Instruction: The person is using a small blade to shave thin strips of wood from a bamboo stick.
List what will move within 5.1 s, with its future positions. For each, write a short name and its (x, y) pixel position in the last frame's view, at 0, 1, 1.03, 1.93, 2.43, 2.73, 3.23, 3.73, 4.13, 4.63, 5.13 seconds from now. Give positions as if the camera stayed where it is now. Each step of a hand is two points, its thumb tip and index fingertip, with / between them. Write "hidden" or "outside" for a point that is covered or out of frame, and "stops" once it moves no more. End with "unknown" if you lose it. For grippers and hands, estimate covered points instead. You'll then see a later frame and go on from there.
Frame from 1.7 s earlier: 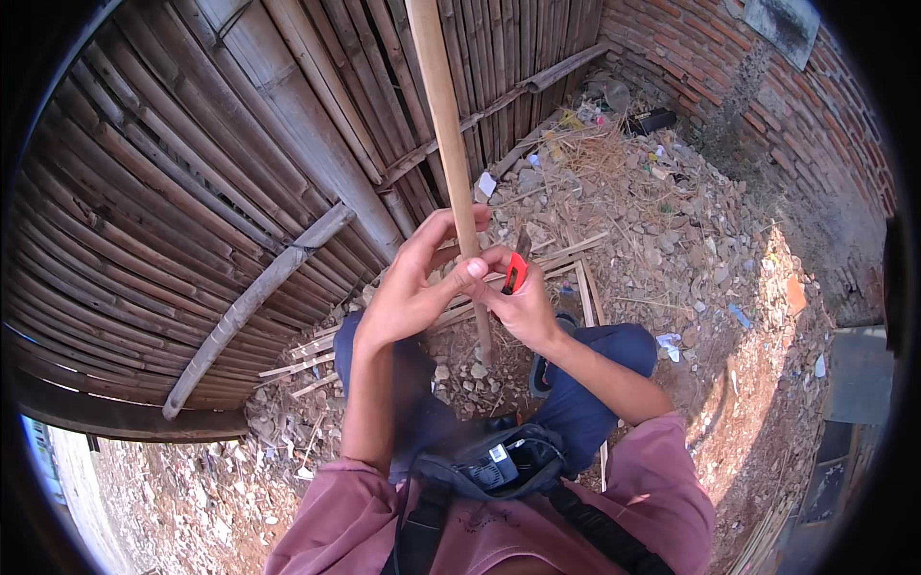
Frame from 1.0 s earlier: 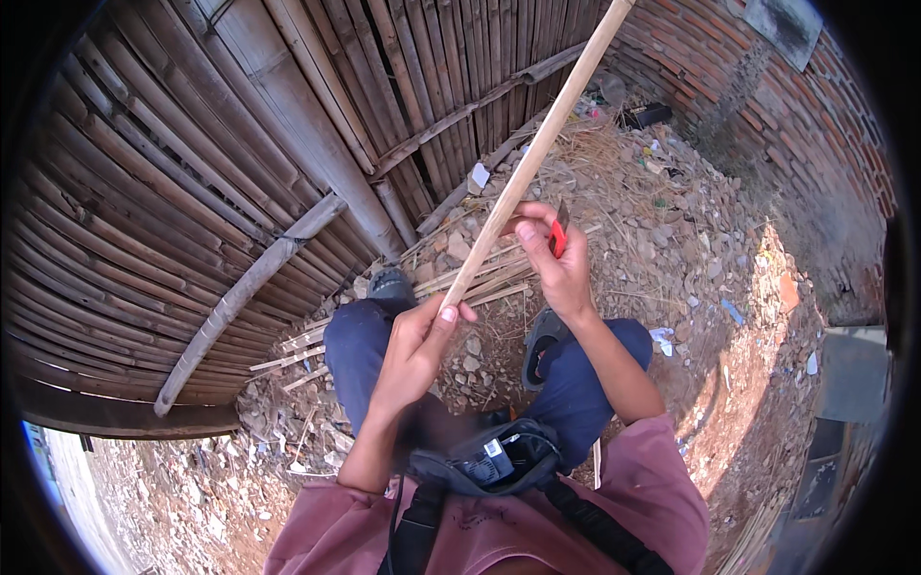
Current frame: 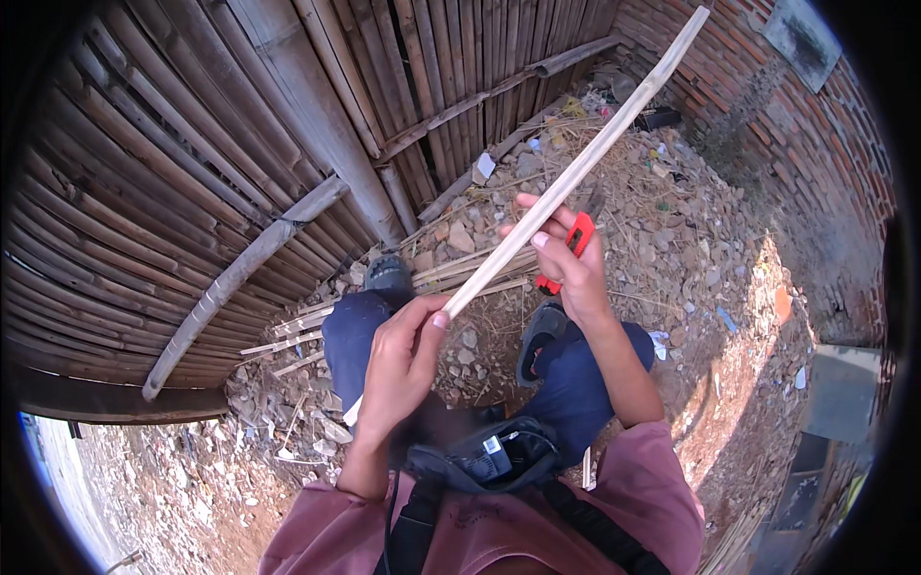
long pale bamboo strip: (530, 226) (529, 240) (523, 239) (483, 191) (488, 192) (485, 196) (479, 201) (451, 195) (465, 203) (462, 206) (499, 216)
red utility knife: (574, 241) (616, 193) (612, 197) (468, 320) (474, 309) (473, 305) (552, 203) (465, 320) (458, 322) (490, 283) (499, 271)
left hand: (443, 314)/(448, 298) (426, 361)/(422, 374) (427, 358)/(424, 372) (440, 338)/(457, 346) (445, 333)/(455, 353) (441, 329)/(450, 353) (417, 348)/(427, 369) (413, 344)/(427, 362) (429, 348)/(440, 355) (432, 347)/(439, 360) (440, 367)/(443, 384)
right hand: (537, 231)/(524, 201) (604, 191)/(588, 181) (597, 197)/(580, 188) (452, 340)/(472, 314) (457, 326)/(483, 307) (455, 321)/(485, 304) (544, 232)/(551, 243) (448, 336)/(472, 313) (441, 339)/(471, 318) (470, 295)/(496, 282) (494, 264)/(516, 259)

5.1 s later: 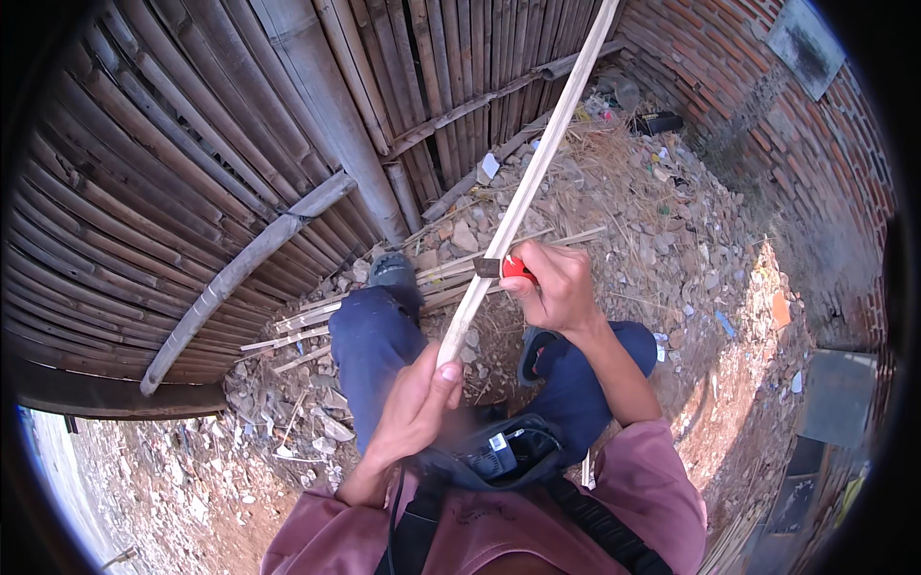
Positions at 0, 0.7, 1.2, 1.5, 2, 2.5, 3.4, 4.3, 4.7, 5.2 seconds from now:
long pale bamboo strip: (515, 213) (531, 210) (528, 209) (522, 211) (517, 214) (530, 210) (524, 209) (514, 210) (502, 209) (556, 220)
red utility knife: (514, 267) (505, 296) (509, 292) (501, 302) (556, 216) (567, 220) (564, 190) (489, 323) (531, 230) (587, 228)
left hand: (455, 361)/(456, 379) (451, 373)/(451, 389) (446, 382)/(446, 395) (446, 382)/(444, 395) (444, 389)/(442, 402) (438, 392)/(440, 406) (431, 395)/(433, 410) (432, 392)/(435, 404) (430, 398)/(434, 412) (428, 399)/(426, 410)
right hand: (509, 260)/(529, 256) (490, 304)/(519, 289) (489, 307)/(518, 292) (483, 317)/(514, 300) (542, 222)/(557, 225) (554, 224)/(567, 224) (576, 186)/(581, 198) (470, 338)/(505, 322) (529, 230)/(545, 235) (590, 196)/(557, 191)

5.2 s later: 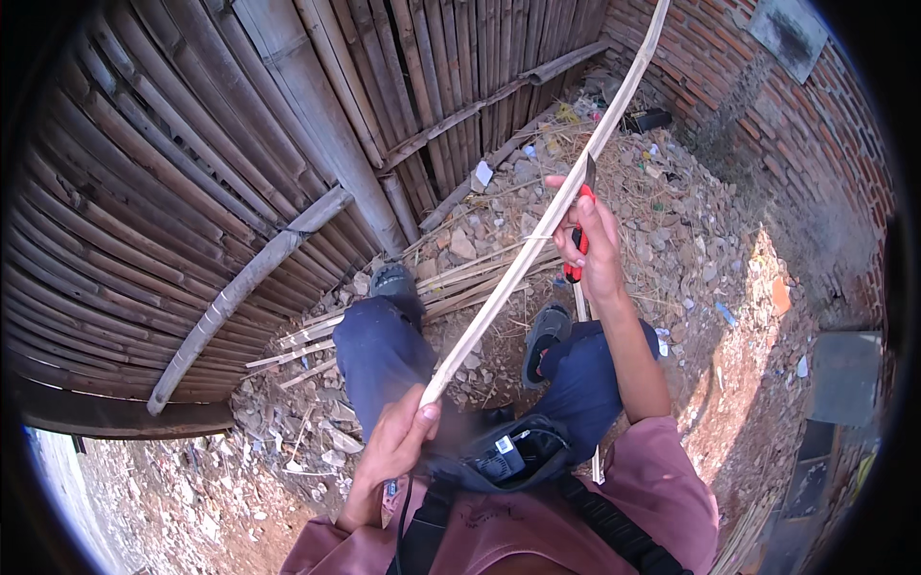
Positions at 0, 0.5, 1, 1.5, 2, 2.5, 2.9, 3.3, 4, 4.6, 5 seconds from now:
long pale bamboo strip: (550, 221) (525, 236) (529, 226) (505, 208) (504, 211) (502, 209) (485, 209) (505, 217) (519, 215) (508, 208) (514, 207)
red utility knife: (580, 227) (549, 234) (551, 249) (555, 243) (502, 292) (513, 274) (535, 202) (566, 230) (487, 343) (574, 169) (573, 175)
left hand: (435, 403)/(434, 415) (415, 384)/(385, 345) (457, 352)/(451, 350) (452, 342)/(460, 347) (462, 342)/(465, 342) (457, 353)/(460, 362) (435, 378)/(435, 392) (425, 393)/(424, 413) (439, 391)/(431, 398) (428, 400)/(420, 411) (425, 398)/(416, 411)
right hand: (581, 196)/(549, 194) (508, 244)/(504, 243) (509, 276)/(500, 249) (514, 254)/(505, 228) (484, 305)/(502, 289) (493, 283)/(520, 272) (528, 212)/(540, 218) (561, 236)/(547, 242) (467, 359)/(499, 340) (563, 172)/(577, 182) (560, 182)/(572, 189)

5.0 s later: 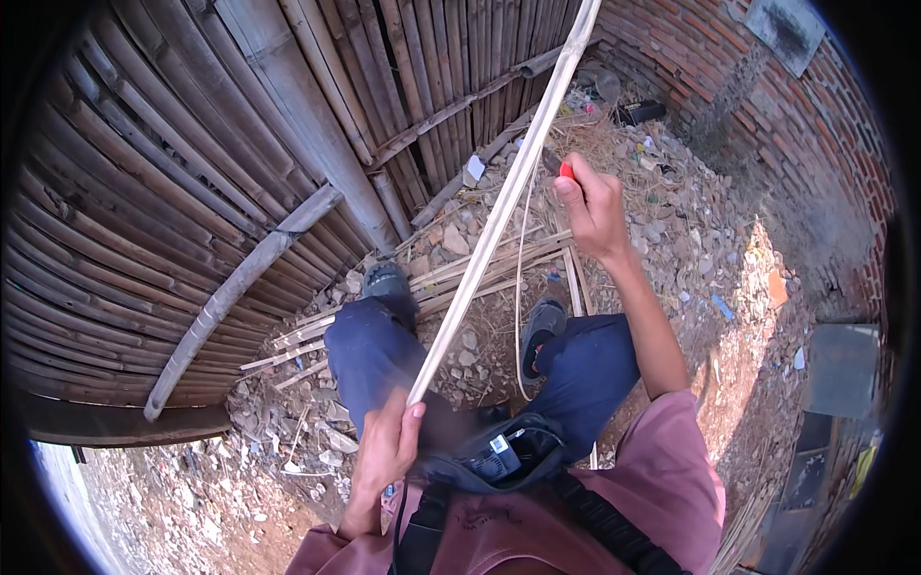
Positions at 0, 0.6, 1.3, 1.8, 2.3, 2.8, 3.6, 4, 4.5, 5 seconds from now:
long pale bamboo strip: (505, 204) (546, 209) (543, 203) (523, 211) (500, 221) (516, 231) (506, 257) (301, 213) (448, 213) (466, 226)
red utility knife: (566, 171) (586, 192) (615, 172) (592, 196) (568, 206) (594, 215) (634, 215) (696, 203) (494, 298) (457, 324)
left hand: (418, 401)/(409, 413) (428, 403)/(417, 403) (410, 404)/(400, 416) (405, 397)/(389, 392) (421, 349)/(411, 341) (407, 364)/(398, 356) (375, 383)/(363, 381) (309, 375)/(315, 381) (423, 345)/(419, 343) (460, 352)/(448, 336)
right hand: (552, 178)/(565, 185) (567, 202)/(573, 204) (597, 158)/(580, 153) (535, 185)/(525, 159) (506, 221)/(498, 184) (563, 239)/(549, 231) (630, 222)/(616, 222) (682, 217)/(694, 197) (472, 316)/(486, 290) (442, 343)/(457, 321)

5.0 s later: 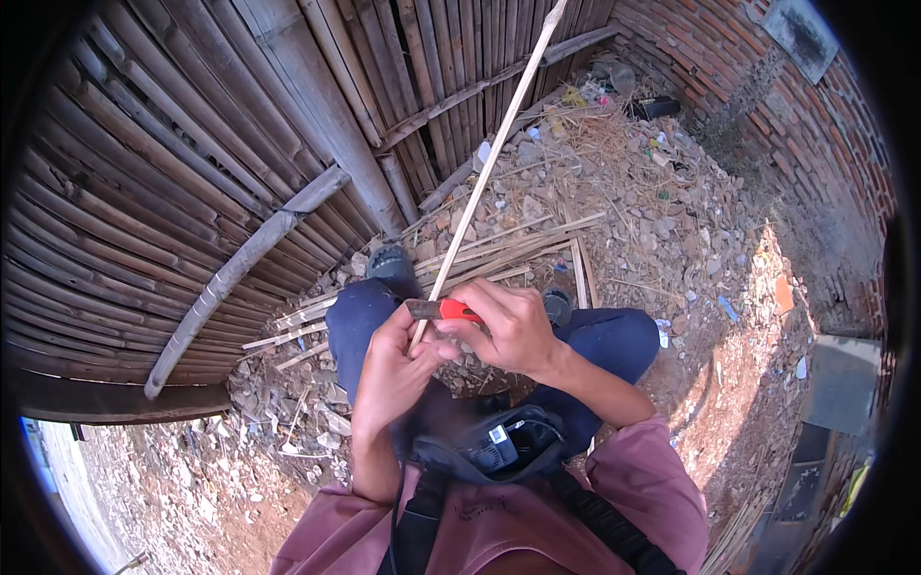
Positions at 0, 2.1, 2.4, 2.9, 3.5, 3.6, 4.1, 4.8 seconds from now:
long pale bamboo strip: (471, 210) (457, 222) (464, 231) (462, 237) (464, 248) (473, 258) (430, 221) (445, 228)
red utility knife: (458, 309) (520, 143) (523, 146) (524, 156) (544, 174) (560, 178) (598, 162) (536, 185)
left hand: (460, 338)/(449, 321) (396, 364)/(397, 369) (403, 372)/(401, 376) (397, 364)/(396, 372) (400, 371)/(396, 377) (403, 373)/(398, 377) (370, 365)/(364, 370) (348, 368)/(339, 372)
right hand: (442, 327)/(458, 305) (515, 152)/(519, 163) (517, 153)/(536, 155) (514, 158)/(534, 162) (536, 181)/(536, 162) (558, 180)/(546, 159) (580, 134)/(556, 132) (528, 187)/(513, 171)

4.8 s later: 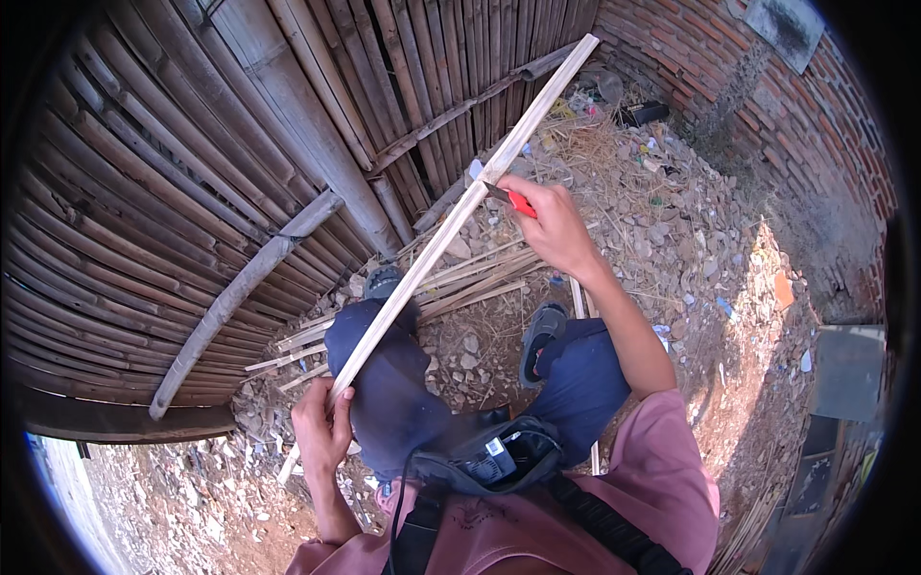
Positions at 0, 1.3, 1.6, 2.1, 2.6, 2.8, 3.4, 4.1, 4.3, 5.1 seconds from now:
long pale bamboo strip: (435, 249) (429, 236) (442, 256) (448, 265) (452, 258) (445, 254) (508, 227) (447, 222) (460, 223) (473, 211)
red utility knife: (521, 203) (538, 199) (540, 198) (518, 220) (490, 249) (485, 266) (574, 199) (590, 195) (501, 261) (452, 315)
left hand: (346, 387)/(338, 391) (321, 402)/(332, 414) (335, 408)/(327, 403) (430, 333)/(410, 307) (422, 315)/(428, 324) (424, 310)/(436, 320) (439, 374)/(436, 337) (444, 352)/(435, 353) (455, 344)/(442, 340) (441, 322)/(445, 317)
right hand: (513, 205)/(498, 190) (525, 158)/(496, 159) (521, 159)/(495, 178) (497, 189)/(474, 210) (473, 262)/(492, 248) (459, 274)/(469, 256) (565, 161)/(535, 175) (588, 172)/(585, 163) (485, 274)/(505, 246) (449, 328)/(453, 311)

